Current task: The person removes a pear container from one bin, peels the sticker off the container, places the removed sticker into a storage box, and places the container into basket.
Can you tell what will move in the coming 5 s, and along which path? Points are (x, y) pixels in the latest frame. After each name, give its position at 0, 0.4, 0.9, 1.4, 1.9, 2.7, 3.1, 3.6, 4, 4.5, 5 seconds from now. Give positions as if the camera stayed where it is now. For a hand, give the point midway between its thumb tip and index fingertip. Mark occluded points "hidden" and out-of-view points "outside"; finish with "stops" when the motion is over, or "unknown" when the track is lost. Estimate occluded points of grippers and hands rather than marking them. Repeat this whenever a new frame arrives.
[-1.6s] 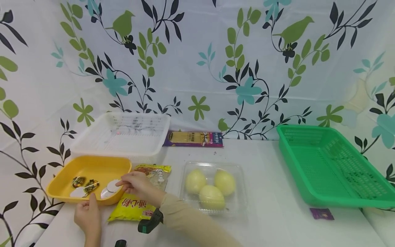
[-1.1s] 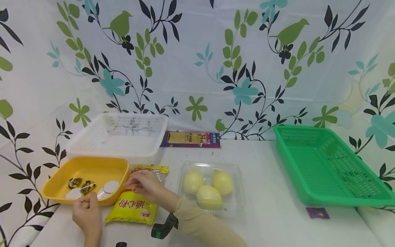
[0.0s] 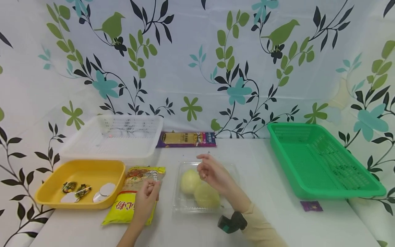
clear plastic container of pears: (205, 187) (205, 187) (205, 187) (205, 187) (207, 187) (205, 184) (204, 185) (197, 181) (186, 170) (178, 158) (167, 153)
left hand: (155, 183) (164, 188) (170, 194) (170, 197) (171, 200) (171, 202) (171, 203) (162, 196) (149, 183) (139, 170) (129, 168)
right hand: (197, 158) (232, 162) (243, 184) (238, 188) (237, 190) (233, 197) (231, 195) (226, 193) (216, 181) (203, 173) (194, 164)

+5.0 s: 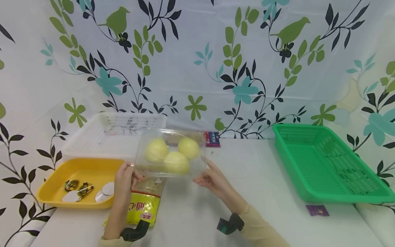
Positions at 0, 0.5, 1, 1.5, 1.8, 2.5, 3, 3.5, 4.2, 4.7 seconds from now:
clear plastic container of pears: (172, 153) (160, 149) (152, 145) (144, 141) (140, 140) (133, 138) (127, 136) stops
left hand: (133, 168) (122, 164) (115, 163) (125, 160) (124, 159) (106, 155) (89, 149) (86, 143) (92, 146) (97, 145)
right hand: (198, 165) (188, 155) (181, 149) (172, 146) (162, 151) (159, 146) (152, 142) (149, 141) stops

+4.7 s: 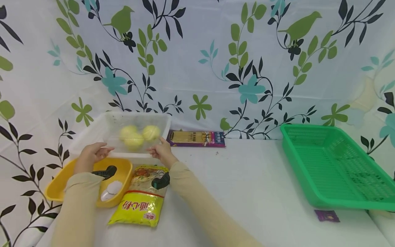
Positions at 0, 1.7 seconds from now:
left hand: (103, 144) (111, 145)

